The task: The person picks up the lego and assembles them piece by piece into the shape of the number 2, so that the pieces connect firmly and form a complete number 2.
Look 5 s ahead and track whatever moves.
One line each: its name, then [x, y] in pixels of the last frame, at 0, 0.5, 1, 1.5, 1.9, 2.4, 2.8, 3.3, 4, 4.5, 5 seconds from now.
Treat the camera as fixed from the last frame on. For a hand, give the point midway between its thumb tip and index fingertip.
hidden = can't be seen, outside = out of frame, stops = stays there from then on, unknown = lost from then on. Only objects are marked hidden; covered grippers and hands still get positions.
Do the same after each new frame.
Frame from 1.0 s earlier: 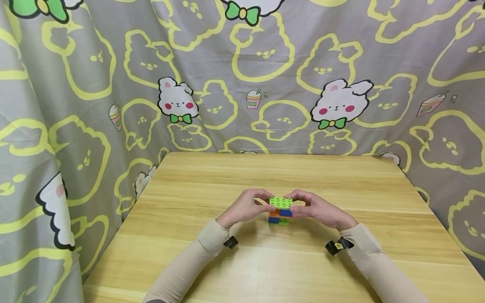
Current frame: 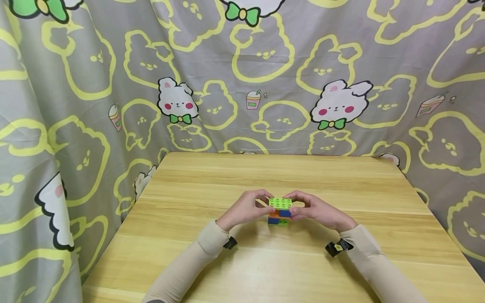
left hand: [276, 207] [275, 206] [275, 205] [275, 203] [271, 199] [264, 192] [270, 203] [272, 207] [272, 202] [271, 198] [270, 196]
right hand: [287, 207] [285, 206] [285, 204] [286, 202] [291, 205] [305, 205] [298, 206] [291, 212] [291, 208] [289, 202] [288, 201]

